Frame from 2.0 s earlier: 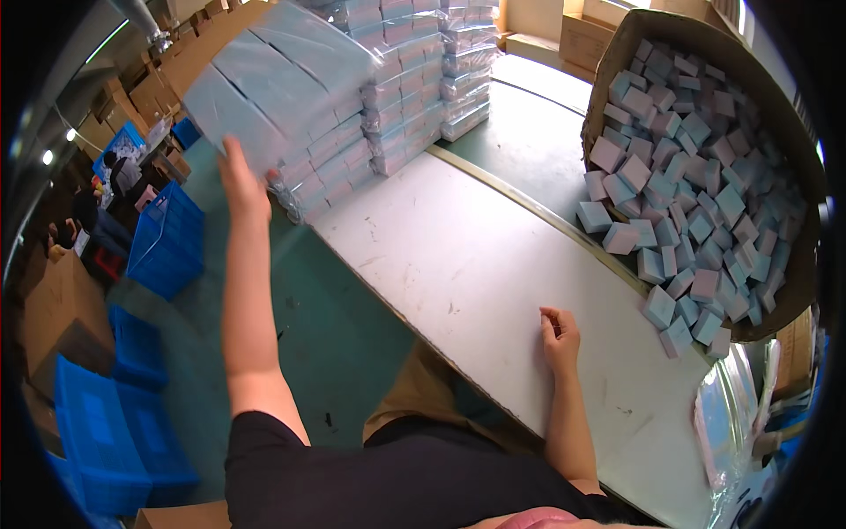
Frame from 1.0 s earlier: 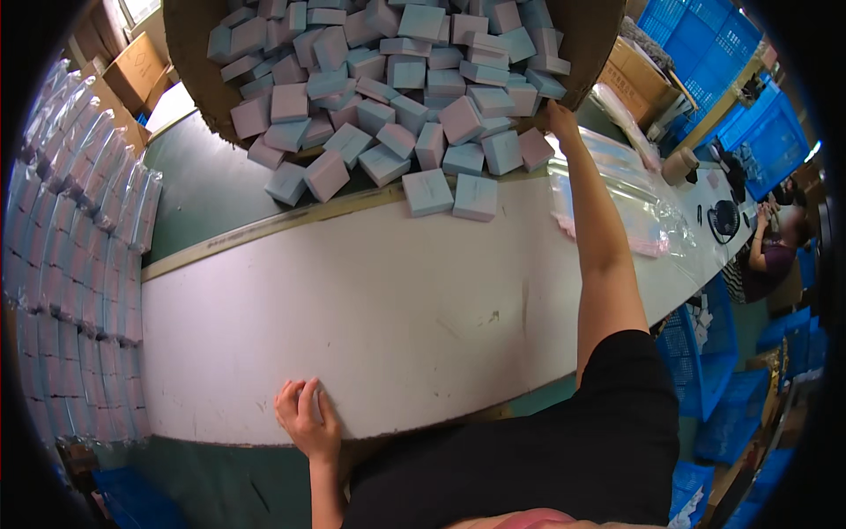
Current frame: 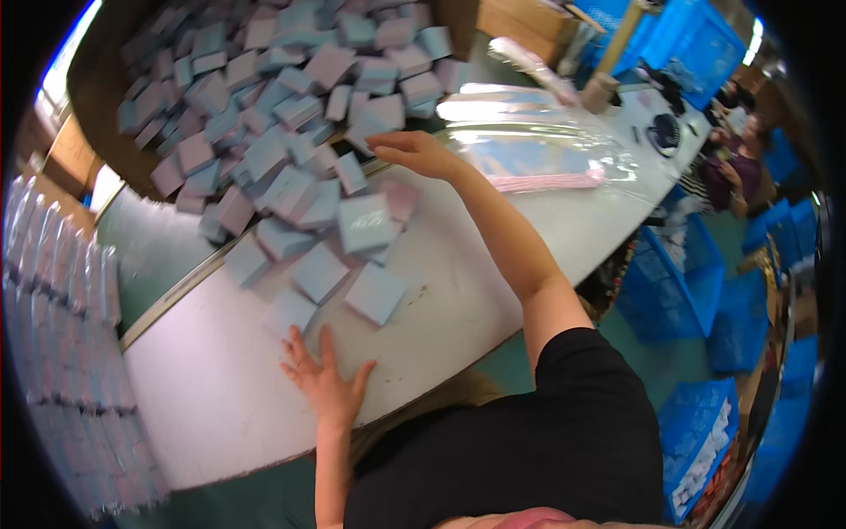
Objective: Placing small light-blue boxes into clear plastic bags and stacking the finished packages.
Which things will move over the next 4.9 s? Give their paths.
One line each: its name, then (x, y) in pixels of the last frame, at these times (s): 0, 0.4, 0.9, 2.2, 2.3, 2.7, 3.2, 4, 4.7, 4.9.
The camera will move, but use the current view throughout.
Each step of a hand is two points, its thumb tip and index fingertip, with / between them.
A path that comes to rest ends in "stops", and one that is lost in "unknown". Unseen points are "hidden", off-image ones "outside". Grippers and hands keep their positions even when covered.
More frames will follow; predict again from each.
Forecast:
clear plastic bag: hidden (541, 150) (382, 290) (233, 369) (228, 377) (224, 389) (224, 387) (225, 403) (236, 390) (223, 401)
small light-blue box: (397, 201) (397, 201) (397, 201) (397, 201) (397, 201) (397, 201) (406, 182) (204, 368) (206, 356) (195, 338)
left hand: (368, 369)/(324, 332) (364, 357)/(326, 329) (295, 379)/(269, 337) (260, 417)/(247, 405) (280, 421)/(265, 406) (250, 455)/(227, 433) (262, 445)/(232, 432) (308, 469)/(247, 455) (304, 455)/(247, 437) (292, 451)/(236, 441)
right hand: (383, 156)/(378, 134) (490, 149)/(498, 153) (345, 367)/(330, 357) (287, 390)/(265, 371) (285, 382)/(264, 352) (299, 368)/(295, 351) (410, 195)/(404, 147) (214, 370)/(188, 348) (198, 340)/(193, 323) (263, 394)/(234, 386)

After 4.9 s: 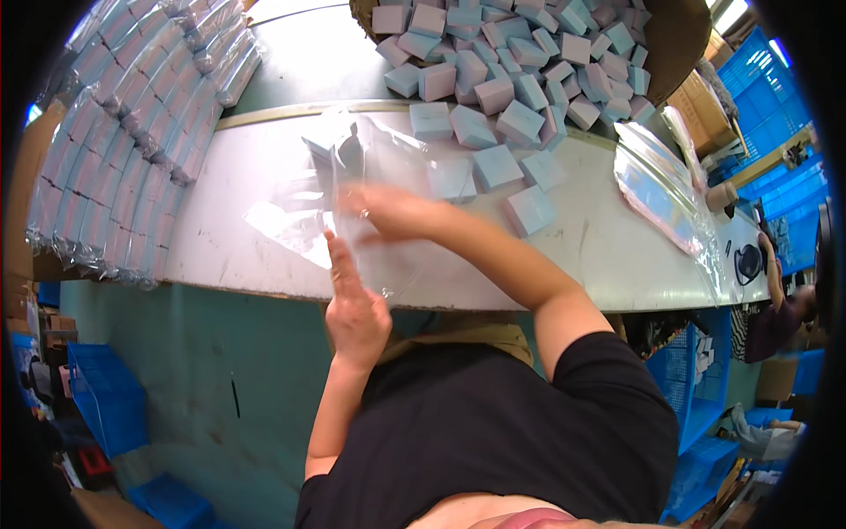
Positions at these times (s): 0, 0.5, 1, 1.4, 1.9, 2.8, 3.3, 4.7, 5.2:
clear plastic bag: (350, 198) (352, 198) (356, 204) (359, 202) (347, 208) (355, 203) (349, 202) (343, 218) (318, 224)
small light-blue box: hidden (547, 100) (621, 197) (619, 198) (554, 201) (310, 166) stops
left hand: (366, 292)/(340, 238) (347, 303)/(313, 250) (346, 302)/(315, 248) (343, 301)/(315, 249) (349, 303)/(317, 251) (351, 307)/(314, 253) (343, 311)/(315, 257) (356, 310)/(328, 259) (360, 309)/(334, 257)
right hand: (362, 230)/(341, 205) (551, 119)/(562, 101) (570, 191)/(578, 164) (609, 214)/(629, 189) (548, 221)/(538, 165) (597, 77)/(621, 68) (595, 93)/(602, 80) (564, 196)/(565, 157) (295, 249)/(277, 221)

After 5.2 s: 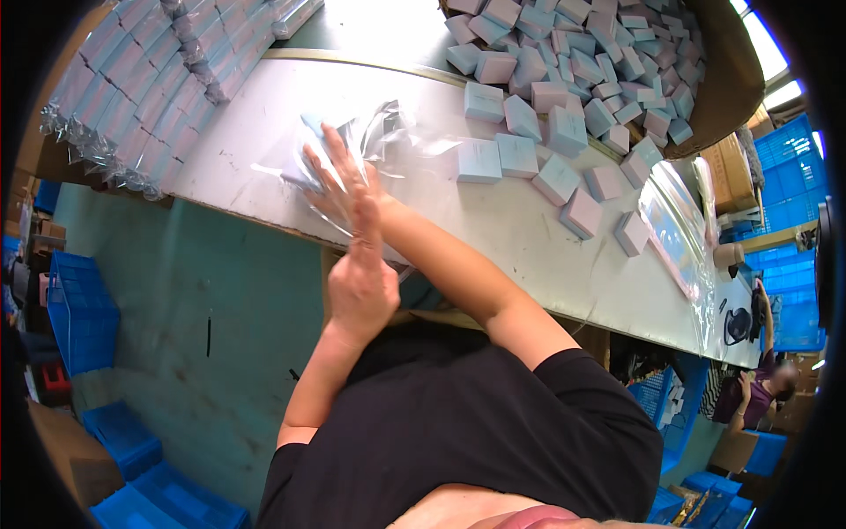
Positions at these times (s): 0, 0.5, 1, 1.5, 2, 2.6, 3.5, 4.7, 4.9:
clear plastic bag: (357, 165) (374, 173) (386, 169) (379, 173) (382, 172) (403, 171) (399, 171) (398, 162) (383, 159)
small light-blue box: (632, 233) (632, 233) (632, 233) (632, 233) (632, 233) (641, 218) (428, 121) stops
left hand: (374, 262)/(368, 199) (339, 269)/(336, 204) (354, 264)/(363, 202) (379, 271)/(376, 207) (366, 269)/(352, 203) (372, 264)/(385, 200) (364, 264)/(363, 199) (385, 276)/(391, 212) (352, 262)/(355, 193)
right hand: (316, 191)/(305, 159) (497, 181)/(493, 161) (589, 237)/(601, 193) (419, 222)/(422, 174) (445, 211)/(451, 174) (628, 235)/(662, 222) (476, 216)/(480, 191) (344, 209)/(343, 148) (355, 212)/(351, 153)

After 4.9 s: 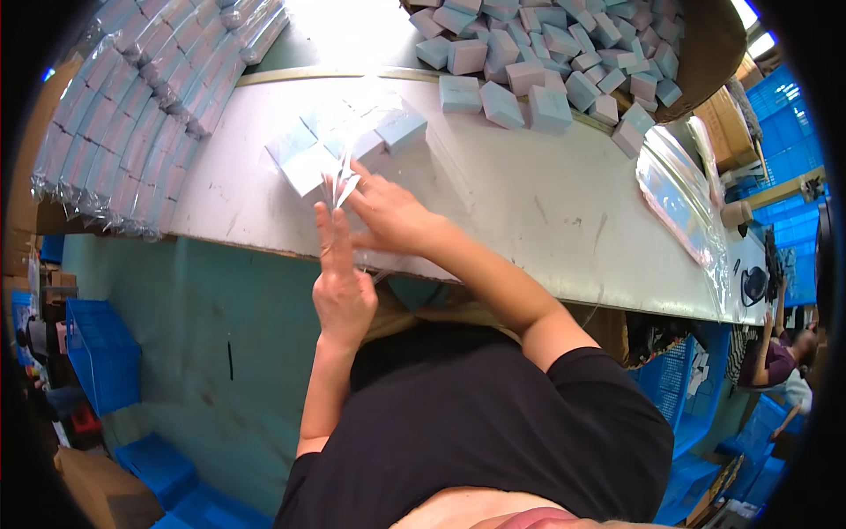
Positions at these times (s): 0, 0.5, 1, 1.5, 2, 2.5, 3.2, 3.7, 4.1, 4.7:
clear plastic bag: (364, 169) (373, 169) (373, 167) (370, 173) (351, 182) stops
small light-blue box: hidden hidden (564, 148) (564, 148) (564, 148) (564, 148) (564, 148) (562, 146) (540, 113) (536, 138)
left hand: (349, 275)/(339, 209) (345, 276)/(364, 224) (344, 274)/(362, 221) (356, 279)/(354, 215) (357, 281)/(350, 215) (349, 290)/(355, 233) (369, 285)/(343, 225) (358, 286)/(363, 228) (362, 290)/(363, 241) (364, 295)/(344, 245)
right hand: (347, 225)/(332, 168) (540, 135)/(559, 99) (618, 135)/(644, 122) (492, 282)/(454, 228) (450, 169)/(449, 159) (582, 106)/(616, 92) (379, 236)/(371, 189) (564, 167)/(574, 146) (538, 130)/(551, 95) (528, 161)/(549, 117)

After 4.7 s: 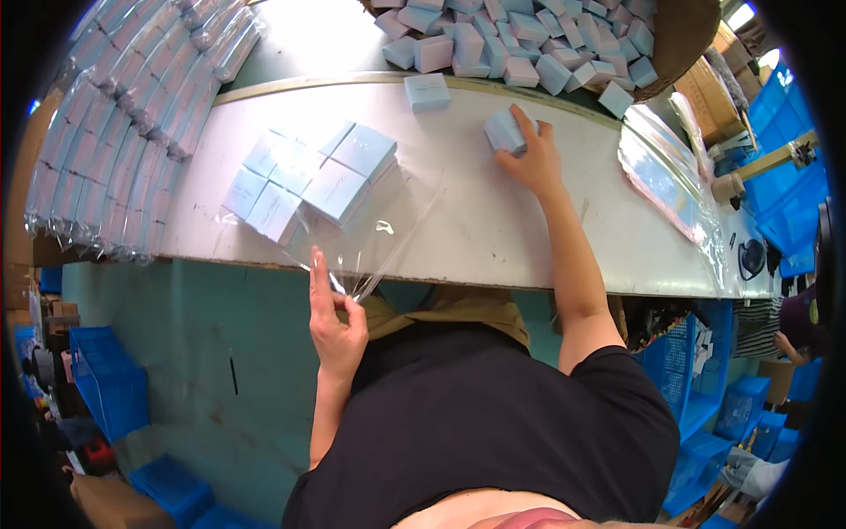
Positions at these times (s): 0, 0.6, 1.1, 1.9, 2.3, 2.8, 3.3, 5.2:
clear plastic bag: (324, 192) (306, 190) (300, 191) (293, 191) (289, 195) (294, 191) (285, 184) hidden
small light-blue box: (506, 131) (295, 213) (266, 231) (266, 231) (266, 231) (266, 231) (266, 231) hidden
left hand: (347, 304)/(321, 257) (342, 293)/(318, 242) (299, 278)/(295, 292) (283, 284)/(298, 297) (282, 282)/(295, 298) (282, 293)/(294, 309) (261, 271)/(276, 249) unknown
right hand: (502, 154)/(519, 108) (322, 234)/(302, 189) (352, 247)/(320, 241) (297, 303)/(290, 292) (292, 304)/(291, 294) (558, 333)/(564, 325) (401, 171)/(367, 185) (382, 194)/(369, 180)

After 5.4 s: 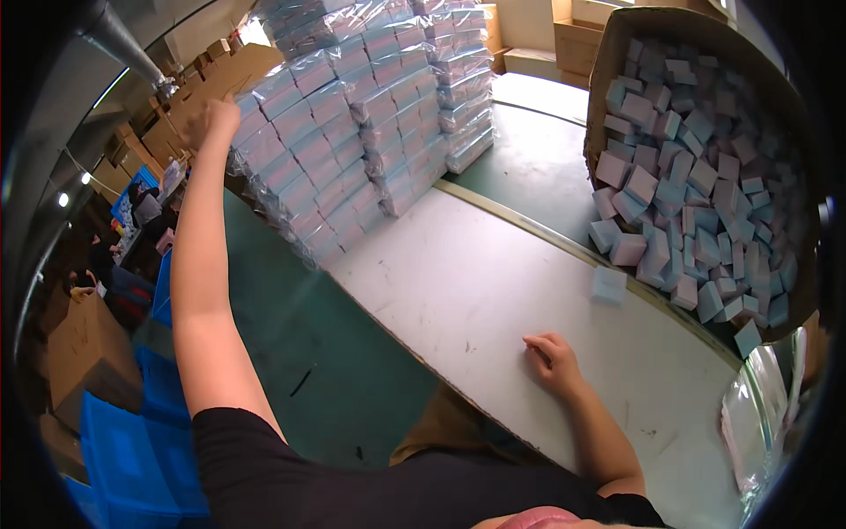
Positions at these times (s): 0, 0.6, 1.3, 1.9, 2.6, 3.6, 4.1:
left hand: (231, 104)/(207, 103) outside (344, 53)/(343, 24) (365, 89)/(368, 60) (378, 133)/(384, 102) (392, 200)/(401, 171) (398, 238)/(396, 221)

